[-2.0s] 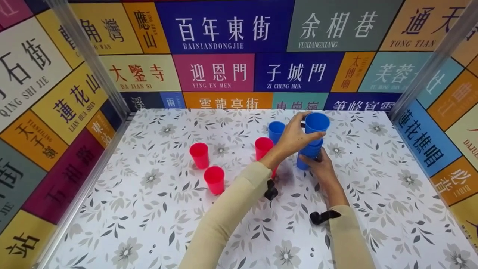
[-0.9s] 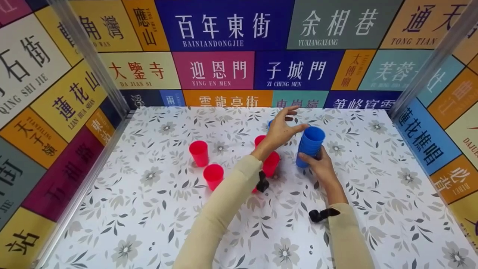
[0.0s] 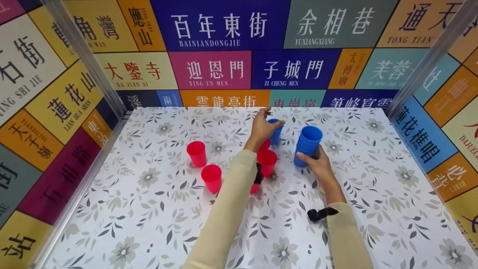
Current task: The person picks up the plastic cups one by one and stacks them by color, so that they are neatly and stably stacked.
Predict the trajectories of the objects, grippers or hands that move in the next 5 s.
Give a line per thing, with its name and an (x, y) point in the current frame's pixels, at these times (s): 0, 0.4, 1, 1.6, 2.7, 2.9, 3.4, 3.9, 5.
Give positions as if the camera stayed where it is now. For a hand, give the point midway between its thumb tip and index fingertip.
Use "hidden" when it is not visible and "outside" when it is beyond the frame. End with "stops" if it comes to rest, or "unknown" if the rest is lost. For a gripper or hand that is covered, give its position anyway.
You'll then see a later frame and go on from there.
blue plastic cup: (275, 132) (275, 132) (275, 132) (275, 132) (277, 129) (276, 129) (276, 128) (279, 124) (281, 112)
left hand: (281, 111) (280, 111) (277, 108) (279, 116) (280, 124) (279, 125) (278, 121) (283, 117) (286, 102)

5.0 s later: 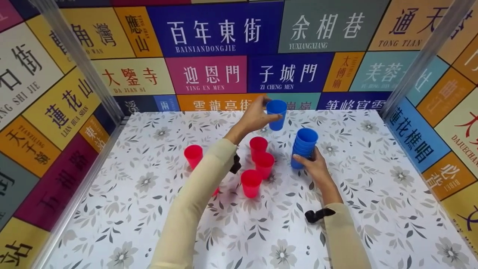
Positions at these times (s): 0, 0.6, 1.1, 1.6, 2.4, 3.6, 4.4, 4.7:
blue plastic cup: (276, 114) (297, 112) (309, 120) (308, 136) stops
left hand: (281, 105) (302, 103) (314, 110) (314, 119) (277, 117) (199, 124) (194, 139) (196, 139)

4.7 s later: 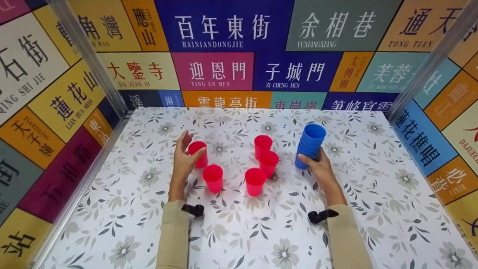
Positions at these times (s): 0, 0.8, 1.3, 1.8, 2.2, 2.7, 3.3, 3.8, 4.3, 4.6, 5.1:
left hand: (201, 136) (204, 143) (205, 145) stops
right hand: (310, 145) (310, 145) (311, 146) (326, 136) (331, 128) (320, 130) (289, 141) (279, 147) (275, 153) stops

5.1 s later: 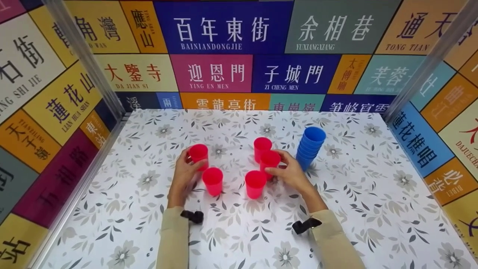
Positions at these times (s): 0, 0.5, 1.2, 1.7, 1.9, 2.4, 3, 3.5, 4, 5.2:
red plastic cup: (270, 163) (266, 159) (247, 143) (228, 140) (221, 141) (205, 138) (197, 142) (198, 151) stops
right hand: (274, 155) (270, 151) (252, 135) (232, 133) (224, 134) (209, 131) (201, 134) (203, 138) (220, 132) (265, 134)

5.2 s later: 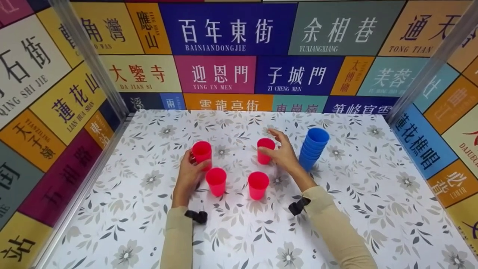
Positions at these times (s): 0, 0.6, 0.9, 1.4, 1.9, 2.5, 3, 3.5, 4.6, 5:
red plastic cup: (265, 150) (265, 151) (265, 150) (266, 149) (264, 141) (251, 129) (234, 119) (216, 121) (200, 137) (202, 148)
right hand: (269, 135) (271, 140) (270, 141) (270, 140) (267, 133) (254, 122) (237, 111) (219, 112) (203, 129) (207, 133)

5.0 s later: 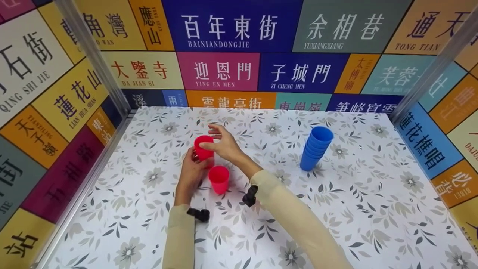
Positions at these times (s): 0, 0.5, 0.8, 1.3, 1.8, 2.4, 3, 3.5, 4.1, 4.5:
red plastic cup: (260, 184) (260, 184) (260, 184) (260, 184) (260, 184) (260, 184) (260, 184) (261, 184) (259, 182) (254, 175)
right hand: (210, 130) (219, 132) (230, 135) (247, 155) (261, 161) (265, 164) (266, 176) (263, 178) (261, 175) (256, 168)

